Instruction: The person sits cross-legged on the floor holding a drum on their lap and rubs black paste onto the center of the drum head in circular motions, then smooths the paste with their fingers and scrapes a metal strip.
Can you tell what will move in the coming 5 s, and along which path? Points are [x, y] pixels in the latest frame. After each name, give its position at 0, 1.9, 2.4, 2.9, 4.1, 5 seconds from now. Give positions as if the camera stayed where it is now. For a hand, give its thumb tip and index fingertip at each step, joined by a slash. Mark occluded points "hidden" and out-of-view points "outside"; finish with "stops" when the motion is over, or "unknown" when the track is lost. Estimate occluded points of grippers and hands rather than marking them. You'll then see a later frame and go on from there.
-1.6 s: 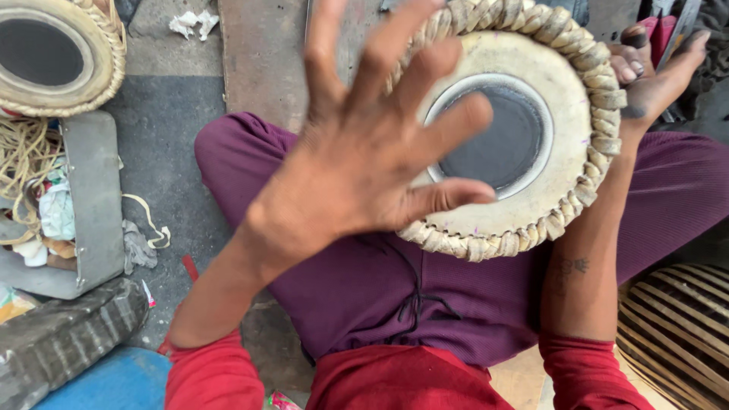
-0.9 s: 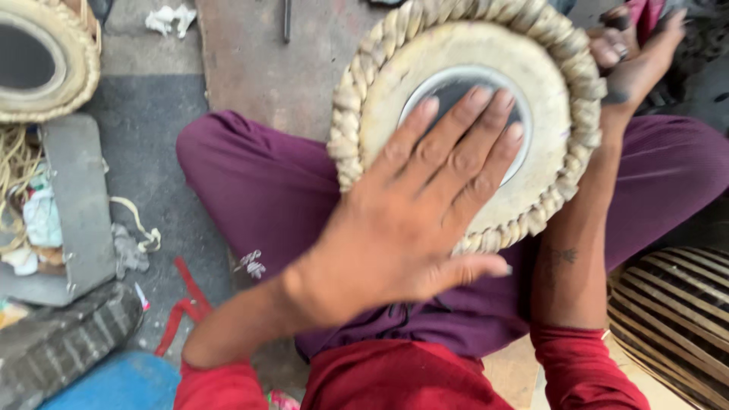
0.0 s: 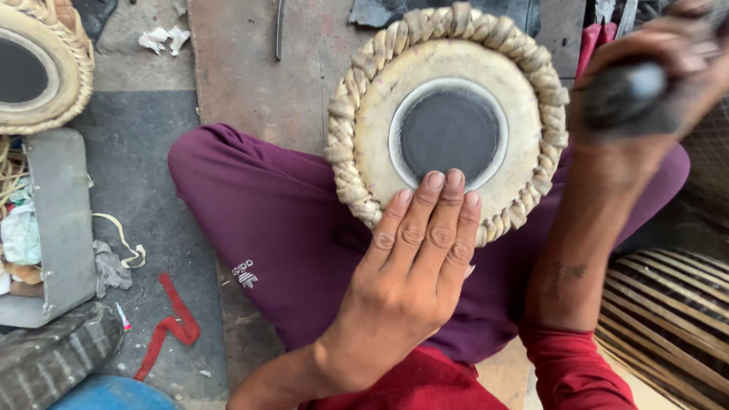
tabla drum with braided rim: [448, 128] [529, 81] [492, 89] [473, 78] [430, 141] [430, 141]
smooth black stone: [624, 93] hidden hidden [613, 21] hidden hidden
left hand: [462, 250]/[469, 195] [475, 119]/[458, 52] [473, 129]/[454, 64] [383, 135]/[361, 82] [376, 243]/[390, 166] [411, 259]/[437, 140]

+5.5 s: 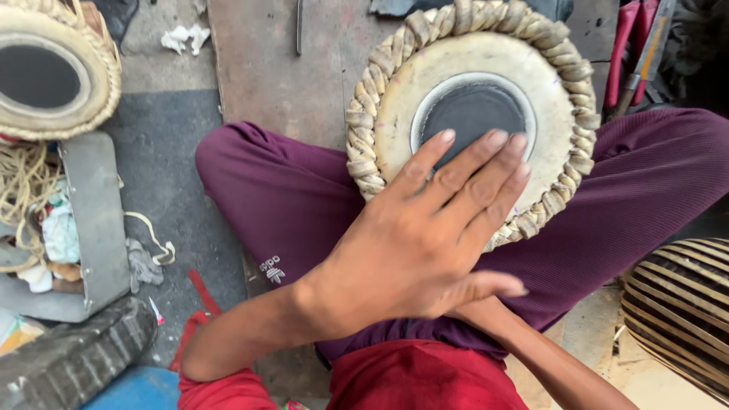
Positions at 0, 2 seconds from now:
tabla drum with braided rim: [473, 125] [483, 83]
left hand: [515, 286]/[516, 162] [460, 73]/[441, 12]
right hand: [387, 283]/[381, 264] [525, 45]/[564, 38]

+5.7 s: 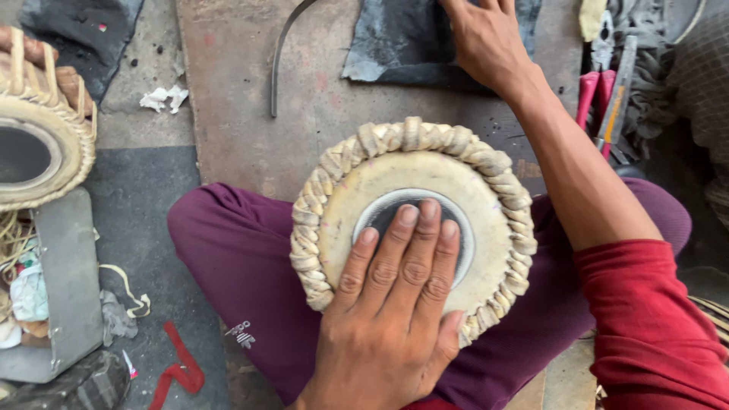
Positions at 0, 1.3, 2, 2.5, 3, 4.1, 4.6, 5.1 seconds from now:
tabla drum with braided rim: [412, 233] [416, 233] [418, 239] [417, 233] [420, 241] [430, 241] stops
left hand: [455, 309]/[446, 227] [458, 308]/[451, 233] [460, 312]/[456, 238] [460, 304]/[463, 238] [407, 139]/[412, 74] [406, 143]/[428, 120] [401, 147]/[424, 121] [401, 147]/[421, 125]
right hand: [478, 25]/[461, 1] [473, 11]/outside [460, 36]/[451, 33] [482, 1]/outside [628, 112]/[616, 92] [502, 306]/[500, 225] [506, 274]/[506, 293] [543, 275]/[534, 265]

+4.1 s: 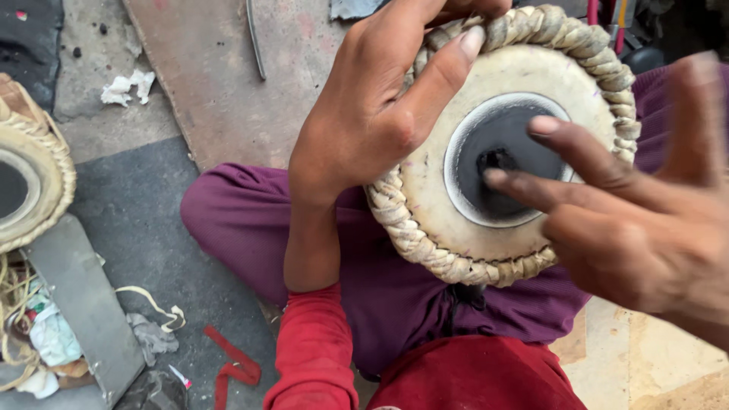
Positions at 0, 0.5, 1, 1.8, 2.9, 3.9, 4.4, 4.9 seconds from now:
left hand: [460, 43]/[479, 8] [457, 48]/[477, 10] [457, 47]/[474, 16] [440, 55]/[443, 24] [467, 63]/[484, 20] [460, 53]/[485, 29] [461, 54]/[492, 19] [466, 57]/[485, 38]
right hand: [558, 210]/[548, 127] [572, 172]/[575, 191] [624, 157]/[605, 152] outside [548, 203]/[537, 188] [563, 211]/[556, 160] [546, 223]/[531, 184] [548, 225]/[526, 184]

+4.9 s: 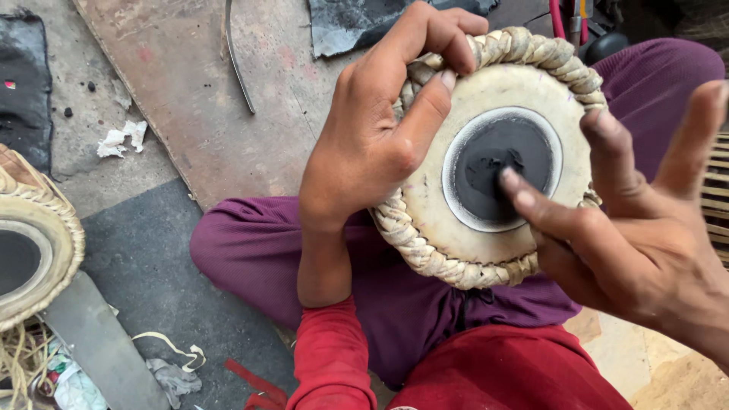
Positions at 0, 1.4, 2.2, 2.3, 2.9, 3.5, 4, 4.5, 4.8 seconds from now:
left hand: [443, 84]/[458, 67] [440, 95]/[451, 78] [437, 96]/[447, 75] [435, 96]/[448, 73] [413, 79]/[385, 26] [420, 95]/[433, 41] [417, 93]/[431, 45] stops
right hand: [540, 218]/[515, 184] [538, 211]/[519, 172] [510, 229]/[496, 198] [522, 211]/[502, 179] [596, 133]/[592, 86] [526, 213]/[496, 176] [524, 211]/[493, 193] [532, 228]/[494, 199] [525, 200]/[497, 167]

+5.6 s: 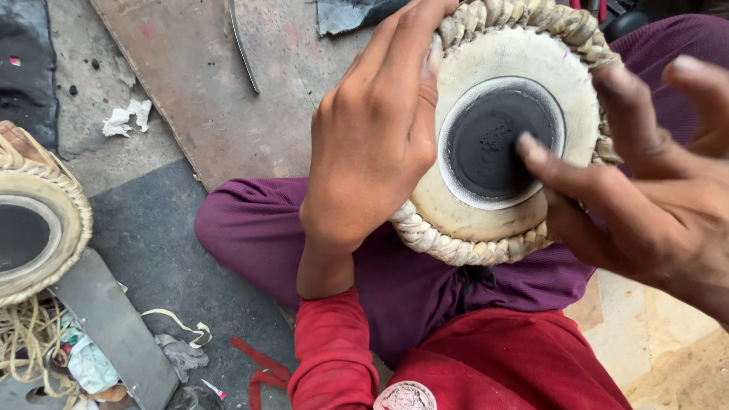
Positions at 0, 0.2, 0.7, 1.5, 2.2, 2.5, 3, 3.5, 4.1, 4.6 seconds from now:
left hand: [425, 70]/[440, 17] [420, 73]/[440, 12] [418, 71]/[421, 16] [465, 62]/[446, 26] [448, 64]/[423, 35] [452, 60]/[429, 25] [447, 65]/[432, 37] [450, 67]/[438, 40] [399, 97]/[367, 76] [436, 62]/[421, 32]
right hand: [540, 187]/[516, 146] [524, 202]/[495, 175] [578, 150]/[605, 111] [551, 177]/[523, 153] [552, 160]/[530, 131] [545, 185]/[506, 164] [540, 188]/[519, 151] [533, 169]/[513, 133] [638, 78]/[638, 43] [557, 139]/[556, 88]

